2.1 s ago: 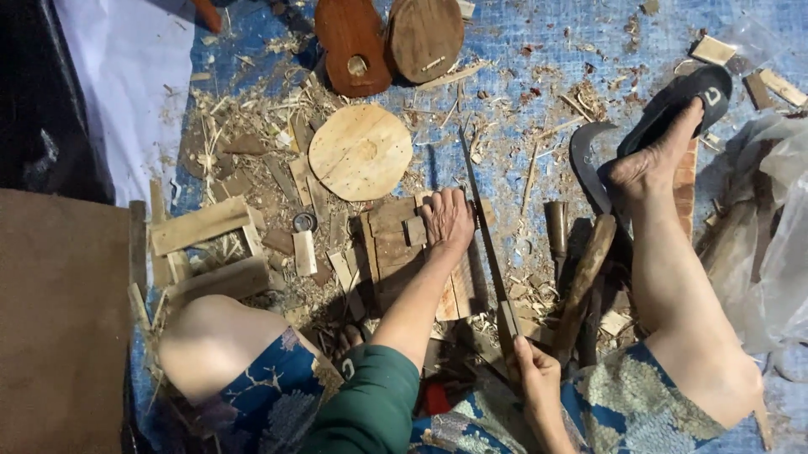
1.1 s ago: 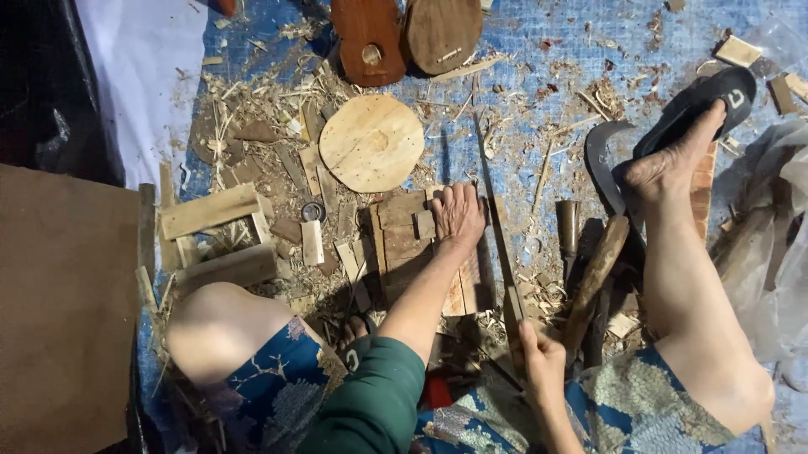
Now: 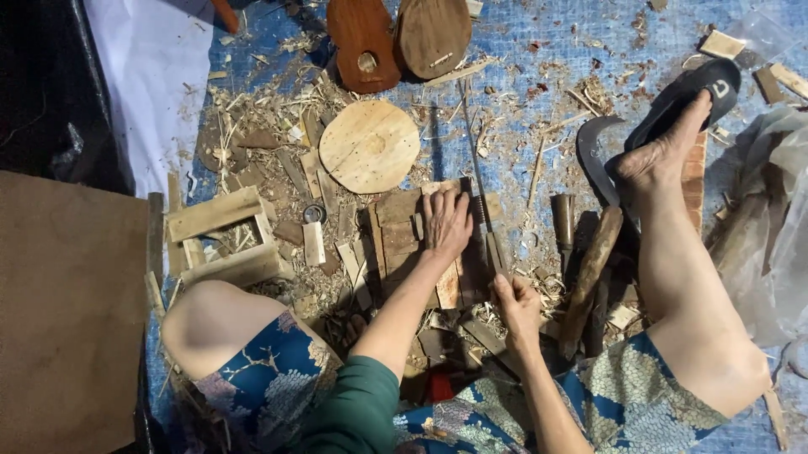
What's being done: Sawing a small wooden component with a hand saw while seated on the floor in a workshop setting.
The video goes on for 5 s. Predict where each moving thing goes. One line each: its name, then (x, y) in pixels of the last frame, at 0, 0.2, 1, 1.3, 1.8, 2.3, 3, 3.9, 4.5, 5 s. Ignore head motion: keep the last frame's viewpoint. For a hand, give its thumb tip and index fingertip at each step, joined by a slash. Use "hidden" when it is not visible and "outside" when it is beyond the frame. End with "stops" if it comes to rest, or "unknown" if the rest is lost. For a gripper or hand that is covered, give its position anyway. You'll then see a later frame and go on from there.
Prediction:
hand saw with wooden handle: (481, 198) (485, 200) (483, 221) (477, 183) (480, 205) (488, 229) (482, 198) (479, 192) (480, 215) (485, 224)
left hand: (469, 213)/(465, 194) (467, 210)/(464, 196) (458, 199)/(461, 191) (460, 200)/(461, 189) (460, 202)/(462, 191) stops
right hand: (497, 275)/(493, 292) (505, 276)/(496, 286) (507, 297)/(496, 318) (499, 261)/(490, 285) (505, 280)/(497, 309) (514, 309)/(504, 329) (507, 278)/(503, 292) (503, 272)/(497, 295) (503, 290)/(498, 320) (509, 306)/(499, 323)

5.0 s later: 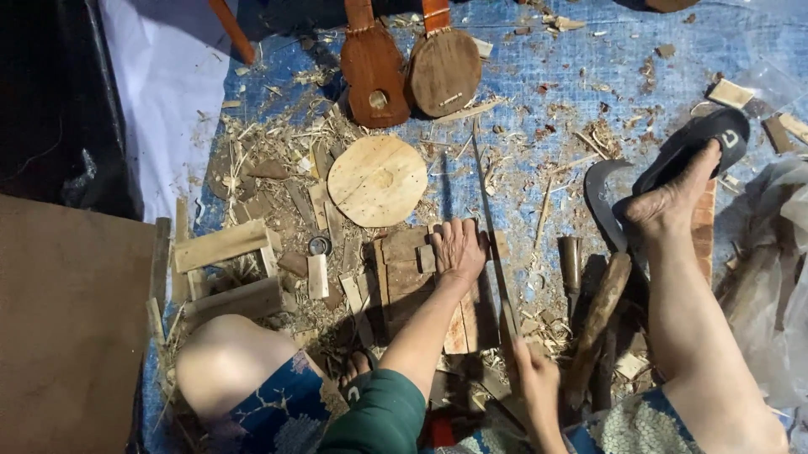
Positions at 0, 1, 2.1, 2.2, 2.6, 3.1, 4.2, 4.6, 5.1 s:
hand saw with wooden handle: (495, 255) (499, 272) (493, 257) (490, 228) (497, 256) (497, 240) (493, 236) (489, 222) (491, 229)
right hand: (518, 339)/(507, 357) (520, 353)/(510, 378) (517, 336)/(506, 342) (515, 309)/(503, 326) (515, 337)/(509, 358) (514, 318)/(507, 337) (515, 316)/(507, 338) (514, 301)/(506, 322) (513, 308)/(508, 332)

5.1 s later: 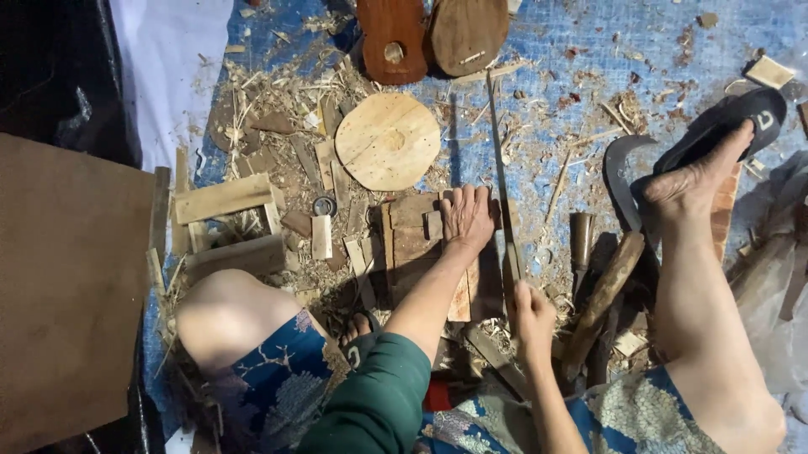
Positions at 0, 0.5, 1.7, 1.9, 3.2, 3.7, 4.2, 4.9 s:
hand saw with wooden handle: (504, 204) (506, 217) (498, 234) (492, 206) (496, 199) (499, 206) (503, 249) (502, 222)
right hand: (521, 286)/(513, 310) (523, 301)/(512, 323) (511, 312)/(499, 333) (506, 285)/(498, 302) (511, 277)/(502, 299) (515, 283)/(504, 299) (517, 327)/(502, 347) (519, 303)/(508, 325)

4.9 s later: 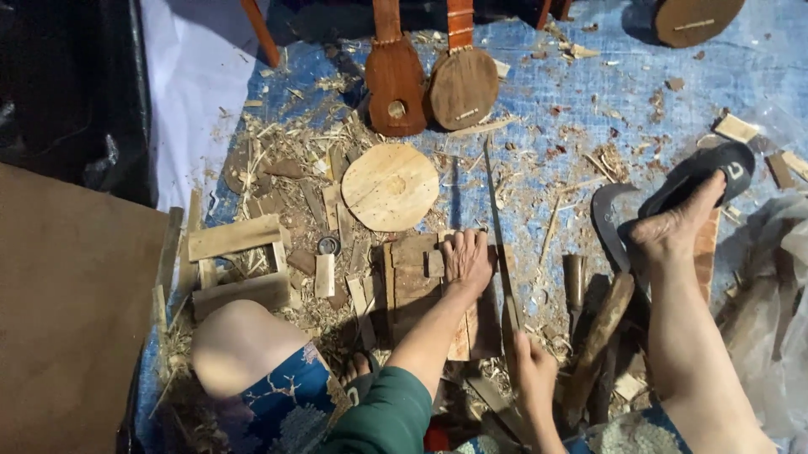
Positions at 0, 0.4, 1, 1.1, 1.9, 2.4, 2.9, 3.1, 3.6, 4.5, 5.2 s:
hand saw with wooden handle: (502, 259) (504, 274) (501, 255) (506, 282) (502, 265) (504, 276) (504, 278) (502, 265) (503, 256) (505, 262) (503, 248)
right hand: (521, 337)/(510, 361) (525, 356)/(522, 365) (518, 330)/(511, 349) (525, 363)/(518, 375) (522, 345)/(514, 369) (521, 355)/(510, 379) (520, 362)/(511, 388) (521, 348)/(510, 374) (522, 338)/(514, 356) (522, 347)/(512, 372) (517, 328)/(509, 357)

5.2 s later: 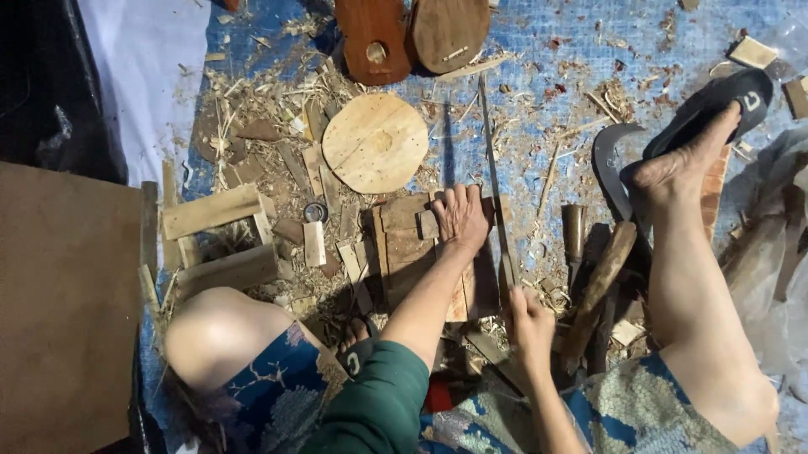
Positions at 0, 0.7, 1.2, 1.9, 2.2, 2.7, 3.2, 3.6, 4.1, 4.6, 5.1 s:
hand saw with wooden handle: (499, 208) (509, 246) (517, 252) (515, 260) (511, 274) (505, 281) (562, 249) (558, 251) (518, 241) (511, 235) (513, 246)
small rectangular wooden block: (463, 218) (463, 211) (471, 210) (441, 236) (476, 195) (477, 192) (480, 212) (467, 211) (468, 212) stops
left hand: (479, 202)/(475, 200) (466, 197)/(470, 184) (453, 237)/(433, 210) (467, 228)/(456, 216) (495, 175)/(483, 178) (494, 180)/(486, 166) (444, 215)/(432, 196) (435, 216)/(425, 204) (492, 204)/(484, 192) (482, 196)/(483, 189) (495, 194)/(483, 191)
right hand: (516, 291)/(508, 320) (527, 331)/(513, 350) (536, 323)/(526, 341) (527, 318)/(528, 340) (520, 327)/(522, 349) (517, 332)/(515, 347) (567, 336)/(555, 352) (564, 335)/(548, 350) (541, 326)/(526, 344) (532, 323)/(520, 335) (534, 325)/(520, 343)

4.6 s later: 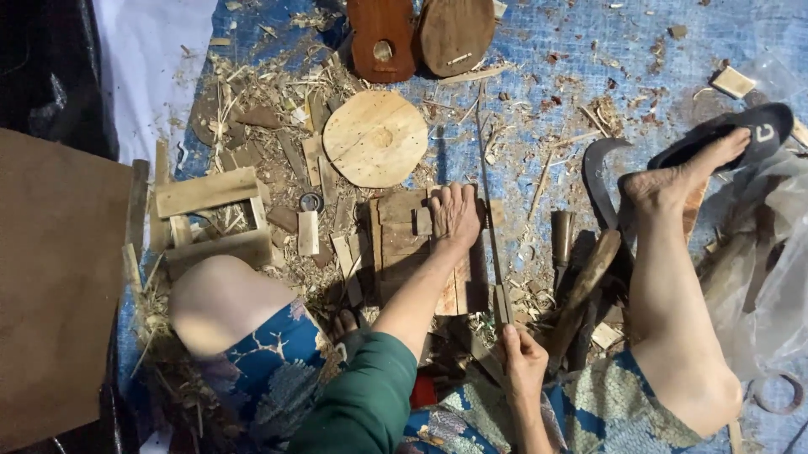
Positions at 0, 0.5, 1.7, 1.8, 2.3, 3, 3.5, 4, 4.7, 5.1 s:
hand saw with wooden handle: (492, 241) (494, 252) (489, 203) (490, 230) (492, 258) (489, 218) (489, 208) (489, 200) (495, 246) (499, 256)
right hand: (510, 327)/(498, 338) (511, 328)/(497, 347) (507, 281)/(497, 304) (508, 314)/(495, 331) (513, 330)/(506, 356) (509, 299)/(499, 319) (509, 288)/(503, 314) (503, 281)/(497, 310) (516, 322)/(506, 349) (505, 354)/(510, 344)

